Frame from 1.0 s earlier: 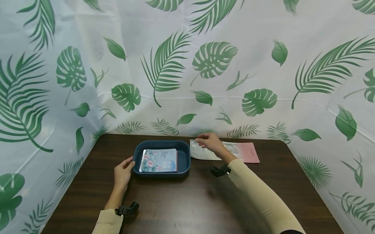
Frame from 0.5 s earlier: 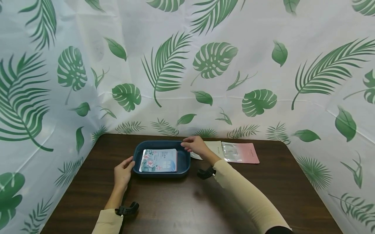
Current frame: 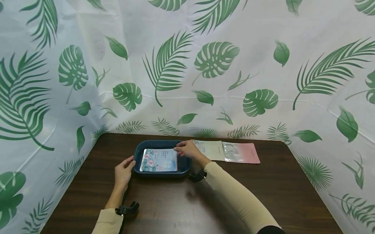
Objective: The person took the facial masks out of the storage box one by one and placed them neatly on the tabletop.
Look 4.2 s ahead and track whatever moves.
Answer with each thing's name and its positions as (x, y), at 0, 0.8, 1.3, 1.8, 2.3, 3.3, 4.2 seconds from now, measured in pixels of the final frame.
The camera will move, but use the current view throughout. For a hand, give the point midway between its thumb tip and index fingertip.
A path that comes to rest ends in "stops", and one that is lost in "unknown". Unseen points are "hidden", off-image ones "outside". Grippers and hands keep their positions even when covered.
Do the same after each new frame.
blue floral facial mask packet: (159, 161) (158, 160) (155, 161) (155, 160) (156, 159) (164, 152) (180, 145)
right hand: (182, 147) (179, 155) (177, 155) (175, 159) (175, 156) (184, 149) (200, 144)

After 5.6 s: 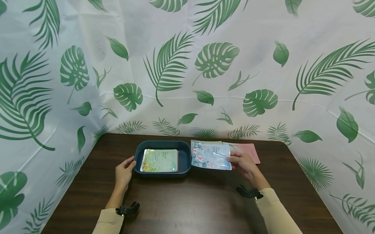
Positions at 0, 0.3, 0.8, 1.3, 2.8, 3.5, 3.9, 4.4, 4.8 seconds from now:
blue floral facial mask packet: (211, 156) (213, 162) (210, 169) (210, 173) stops
right hand: (232, 156) (233, 161) (230, 168) (229, 172) (219, 155) (207, 144) (200, 143) (190, 144) (184, 147)

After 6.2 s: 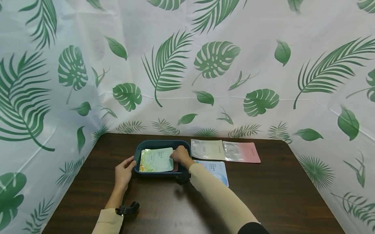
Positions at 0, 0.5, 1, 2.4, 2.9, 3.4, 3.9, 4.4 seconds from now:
green floral facial mask packet: (156, 160) (155, 160) (155, 160) (163, 150) (176, 147) (190, 144) (208, 147) (224, 152)
right hand: (178, 157) (176, 156) (176, 157) (183, 147) (196, 145) (212, 143) (230, 146) (244, 151)

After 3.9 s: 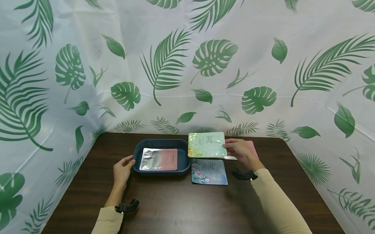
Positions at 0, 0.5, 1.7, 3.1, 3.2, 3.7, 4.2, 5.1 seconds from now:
green floral facial mask packet: (207, 145) (222, 150) (242, 166) (245, 172) stops
right hand: (229, 144) (243, 149) (263, 165) (268, 171) (269, 171) (265, 167) (258, 159) (235, 142)

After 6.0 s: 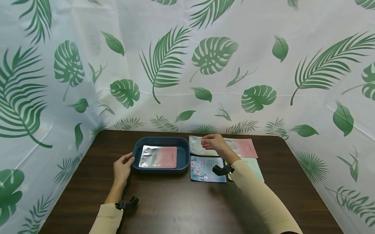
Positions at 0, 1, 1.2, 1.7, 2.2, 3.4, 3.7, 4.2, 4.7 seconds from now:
pink and silver facial mask packet: (158, 157) (158, 157) (158, 157) (158, 157) (156, 157) (155, 157) (155, 156) (156, 152) (161, 145)
right hand: (208, 140) (182, 146) (180, 148) (177, 157) (177, 157) (176, 155) (176, 151) (177, 146) (182, 141)

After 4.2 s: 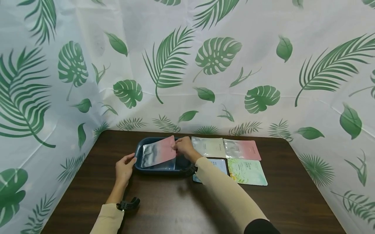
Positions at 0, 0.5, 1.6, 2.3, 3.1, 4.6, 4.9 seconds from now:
pink and silver facial mask packet: (159, 152) (163, 146) (186, 143) (205, 152) (220, 165) (213, 197) (213, 197)
right hand: (179, 146) (184, 141) (209, 141) (228, 152) (243, 165) (235, 198) (236, 196)

